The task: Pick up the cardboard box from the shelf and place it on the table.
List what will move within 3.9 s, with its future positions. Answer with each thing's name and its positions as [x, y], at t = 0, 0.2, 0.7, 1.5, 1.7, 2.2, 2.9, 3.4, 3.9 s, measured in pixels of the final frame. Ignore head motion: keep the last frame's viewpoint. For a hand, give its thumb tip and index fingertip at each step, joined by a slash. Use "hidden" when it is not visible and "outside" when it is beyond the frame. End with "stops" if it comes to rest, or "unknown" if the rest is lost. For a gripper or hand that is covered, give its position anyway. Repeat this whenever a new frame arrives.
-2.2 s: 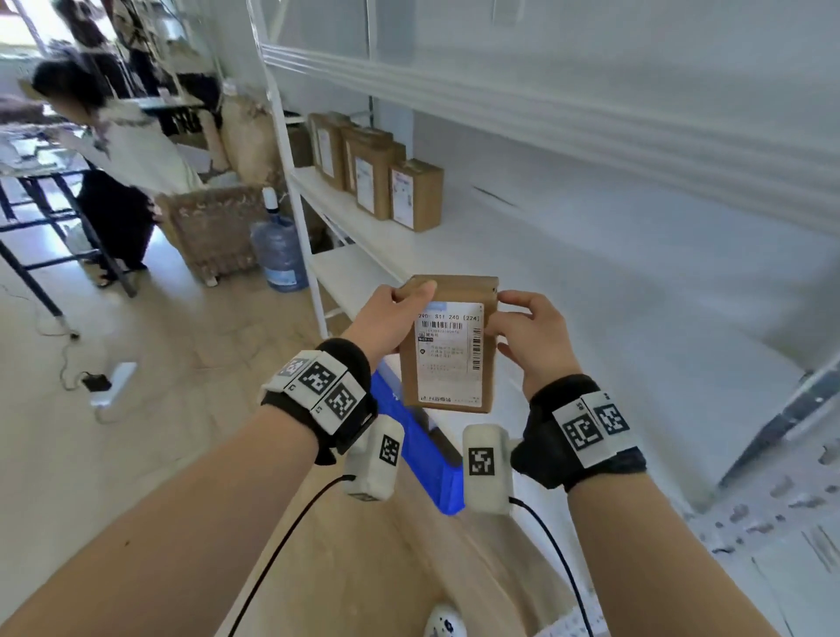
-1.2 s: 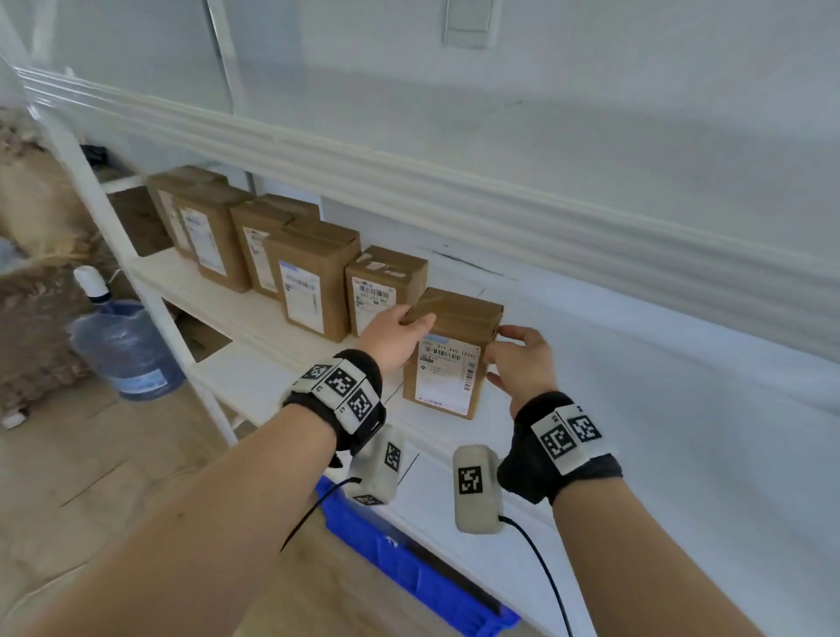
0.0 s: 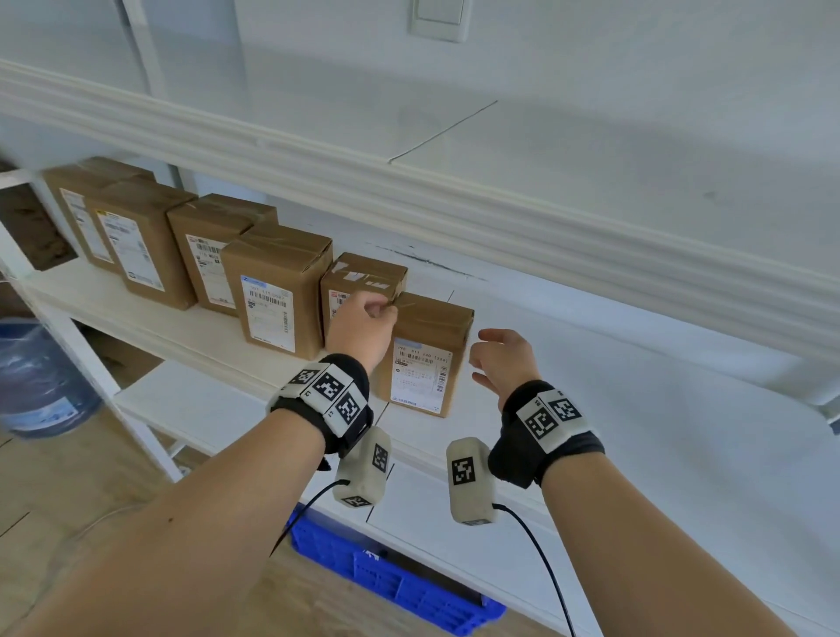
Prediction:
left hand: [391, 303]/[387, 293] [424, 284]/[422, 266] [562, 373]/[547, 331] outside/[794, 528] outside outside outside outside outside
right hand: [475, 359]/[476, 335] [508, 346]/[505, 332] [636, 389]/[636, 366] outside outside outside outside outside outside

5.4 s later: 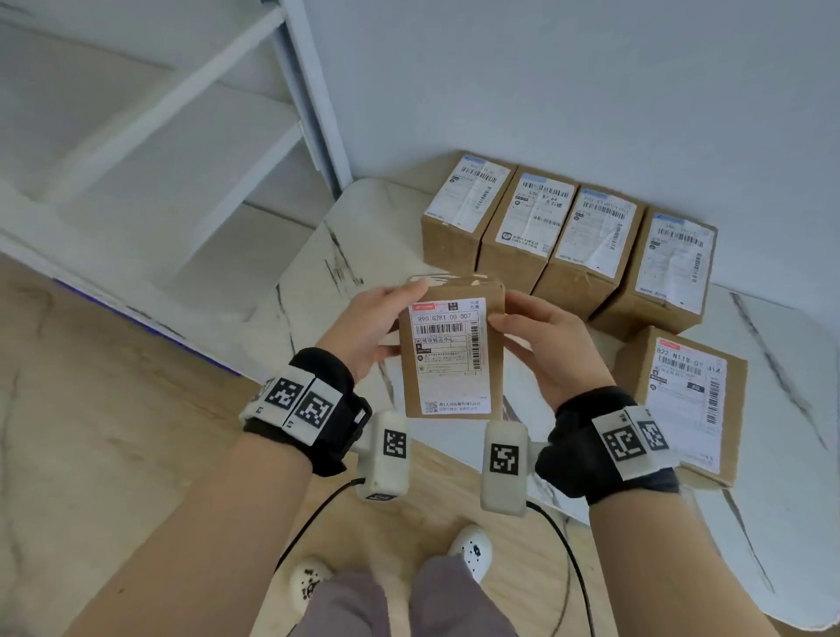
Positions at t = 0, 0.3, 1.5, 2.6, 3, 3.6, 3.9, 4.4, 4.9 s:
cardboard box with red-marked label and shiny tape: [451, 348] [360, 371] outside outside outside outside stops
left hand: [425, 284]/[433, 307] [312, 310]/[320, 323] outside outside outside outside outside outside outside
right hand: [491, 323]/[487, 295] [384, 350]/[393, 311] outside outside outside outside outside outside outside

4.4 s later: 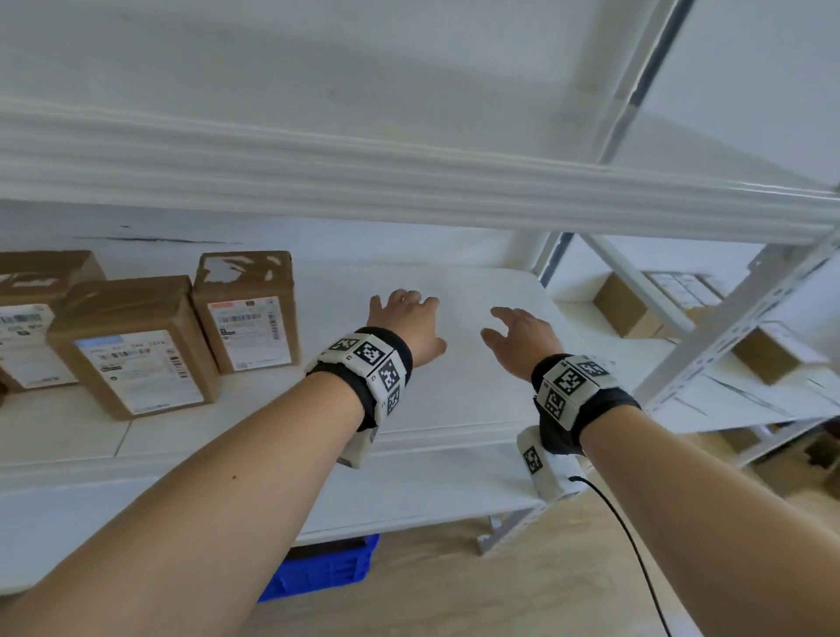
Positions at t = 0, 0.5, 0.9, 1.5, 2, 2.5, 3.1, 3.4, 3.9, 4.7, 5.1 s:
cardboard box with red-marked white label: [780, 352] [780, 352] [780, 352] [780, 352] [780, 352] [780, 352] [776, 352] [772, 355] [786, 359] [805, 483] [774, 516]
left hand: [442, 337]/[433, 302] [558, 374]/[560, 350] [784, 434]/[771, 414] outside outside [799, 329]/[767, 332] [778, 327]/[759, 342] [778, 329]/[759, 341] [787, 333]/[791, 341] outside/[804, 475] outside/[797, 539]
right hand: [487, 327]/[494, 308] [609, 374]/[591, 372] [832, 432]/[794, 425] outside outside outside [792, 334]/[776, 338] [789, 338]/[773, 341] [797, 338]/[779, 337] outside/[812, 424] outside/[793, 444]

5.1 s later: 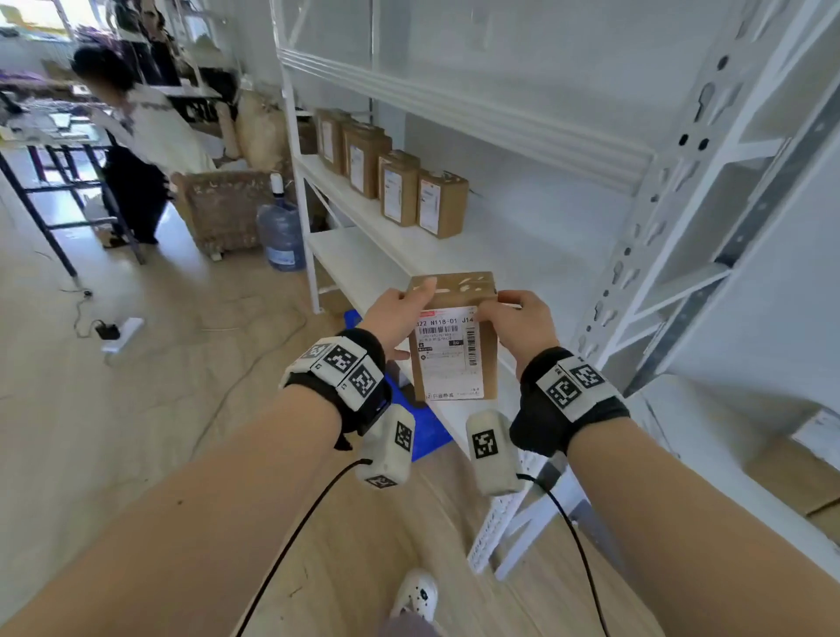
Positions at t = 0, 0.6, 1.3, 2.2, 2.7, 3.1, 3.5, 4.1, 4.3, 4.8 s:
cardboard box with red-marked white label: [453, 338] [443, 229] [448, 225] stops
left hand: [436, 273]/[422, 301] [432, 200]/[430, 203] [436, 194]/[434, 194] [468, 192]/[481, 170] [503, 255]/[528, 241] [534, 322]/[558, 318] [655, 447]/[690, 436] [835, 485]/outside outside outside/[826, 413]
right hand: [478, 309]/[488, 296] [459, 221]/[467, 212] [455, 208]/[466, 210] [487, 214]/[505, 209] [512, 255]/[538, 258] [551, 319]/[572, 328] [709, 494]/[736, 503] outside outside outside

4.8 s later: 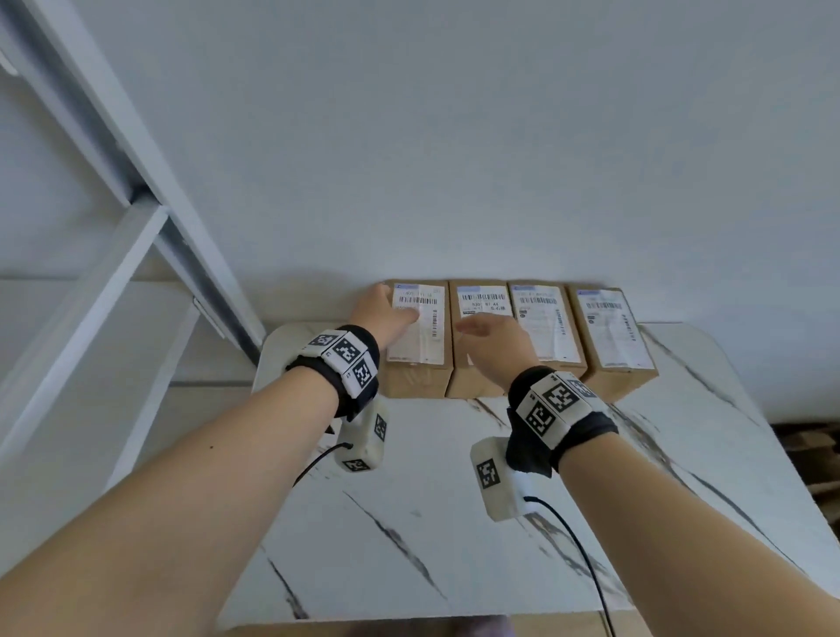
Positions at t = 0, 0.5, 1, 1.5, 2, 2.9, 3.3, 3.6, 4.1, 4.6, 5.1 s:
narrow cardboard box with white label: [417, 338] [417, 334] [404, 336] [378, 346] [385, 341] outside hidden hidden hidden outside outside
left hand: [412, 310]/[399, 299] [403, 307]/[381, 301] [385, 331]/[370, 317] [375, 312]/[367, 302] [372, 286]/[360, 278] outside unknown
right hand: [465, 336]/[448, 324] [427, 301]/[419, 285] [417, 298]/[418, 283] [399, 310]/[397, 300] [421, 309]/[419, 292] outside unknown

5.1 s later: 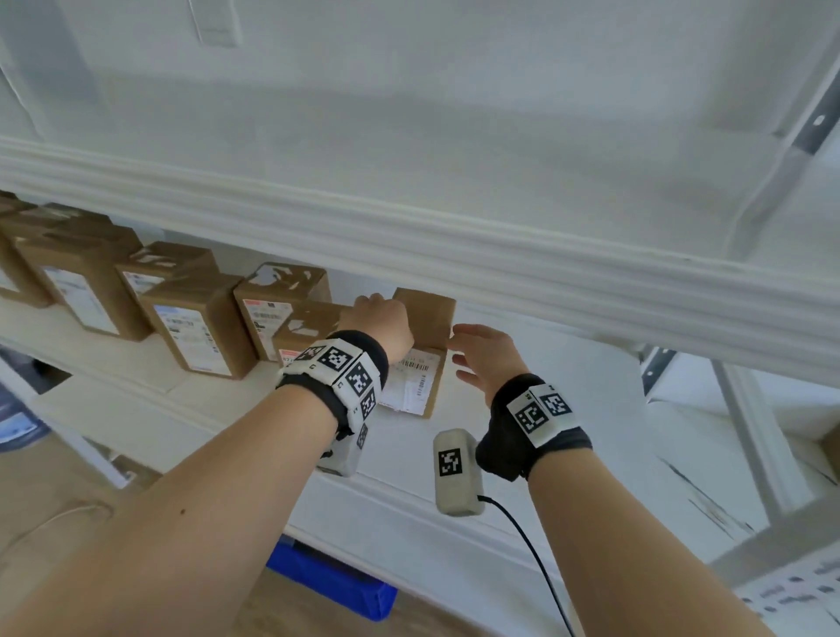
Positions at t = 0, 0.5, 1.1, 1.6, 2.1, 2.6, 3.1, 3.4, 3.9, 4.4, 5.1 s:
narrow cardboard box with white label: [417, 353] [404, 365] [404, 365] [404, 365] hidden hidden hidden hidden hidden hidden hidden
left hand: [400, 326]/[389, 323] [438, 326]/[433, 300] [541, 473]/[546, 401] outside/[732, 588] outside outside outside outside outside outside outside
right hand: [449, 345]/[449, 331] [504, 363]/[507, 332] [568, 482]/[600, 432] outside/[821, 609] outside outside outside outside outside outside outside

